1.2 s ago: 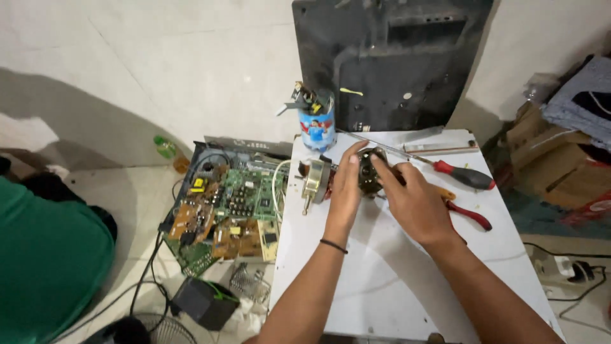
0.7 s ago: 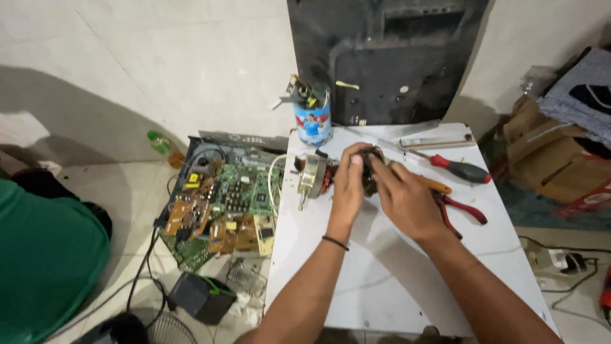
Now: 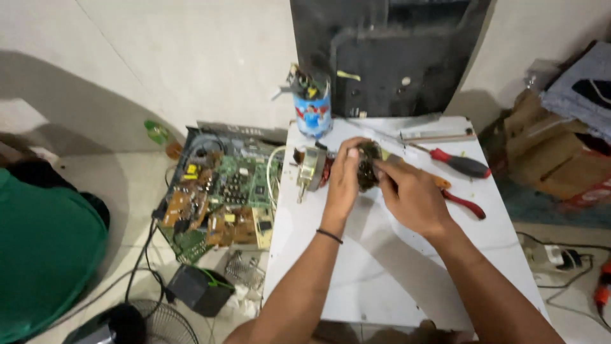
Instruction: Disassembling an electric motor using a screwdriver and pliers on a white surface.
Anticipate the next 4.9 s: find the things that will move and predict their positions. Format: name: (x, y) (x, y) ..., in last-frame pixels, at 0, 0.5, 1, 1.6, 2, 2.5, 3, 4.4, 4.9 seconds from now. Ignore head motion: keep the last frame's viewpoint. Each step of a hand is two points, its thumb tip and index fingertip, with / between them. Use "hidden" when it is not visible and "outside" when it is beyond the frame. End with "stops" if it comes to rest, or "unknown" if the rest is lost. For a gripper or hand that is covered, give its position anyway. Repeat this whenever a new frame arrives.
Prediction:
round metal motor end cap: (368, 165) (365, 168) (363, 166) (364, 167) (361, 166) (364, 166) (365, 163) (355, 162) (355, 165)
dark sandpaper piece: (380, 173) (381, 179) (380, 172) (378, 176) (367, 180) (377, 179) (384, 177) (368, 174) (362, 173)
left hand: (353, 146)/(370, 135) (350, 148)/(369, 137) (352, 150)/(368, 138) (345, 147)/(368, 139) (342, 148)/(365, 136) (344, 149)/(370, 139) (344, 147)/(369, 134) (331, 145)/(365, 134) (331, 144)/(364, 134)
right hand: (381, 169)/(374, 156) (377, 170)/(370, 158) (373, 170)/(368, 157) (374, 173)/(365, 161) (377, 181)/(367, 173) (376, 177)/(369, 170) (382, 176)/(374, 171) (372, 178)/(367, 172) (365, 180)/(357, 168)

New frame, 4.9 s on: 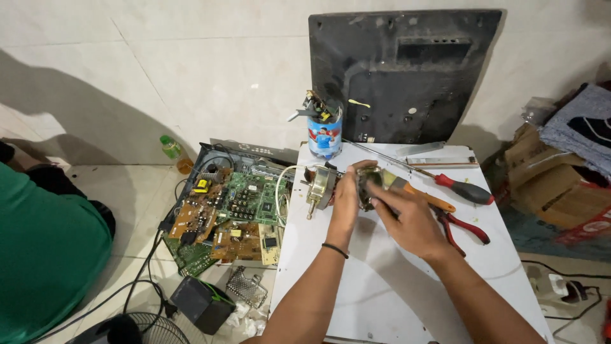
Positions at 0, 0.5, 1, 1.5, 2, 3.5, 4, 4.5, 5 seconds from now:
round metal motor end cap: (368, 187) (371, 190) (373, 189) (374, 191) (378, 187) (373, 190) (379, 194) (381, 193) (376, 193)
dark sandpaper piece: (375, 195) (377, 198) (380, 189) (375, 198) (387, 199) (376, 200) (400, 196) (388, 210) (391, 191)
left hand: (347, 166)/(378, 159) (350, 170)/(380, 165) (353, 170)/(383, 163) (352, 172)/(381, 165) (360, 170)/(385, 166) (356, 174)/(380, 172) (363, 175)/(385, 173) (359, 175)/(386, 172) (356, 172)/(380, 172)
right hand: (378, 202)/(370, 190) (379, 208)/(369, 196) (386, 196)/(375, 175) (384, 206)/(372, 193) (388, 205)/(380, 193) (383, 209)/(377, 201) (401, 199)/(396, 185) (392, 210)/(381, 205) (391, 198)/(389, 184)

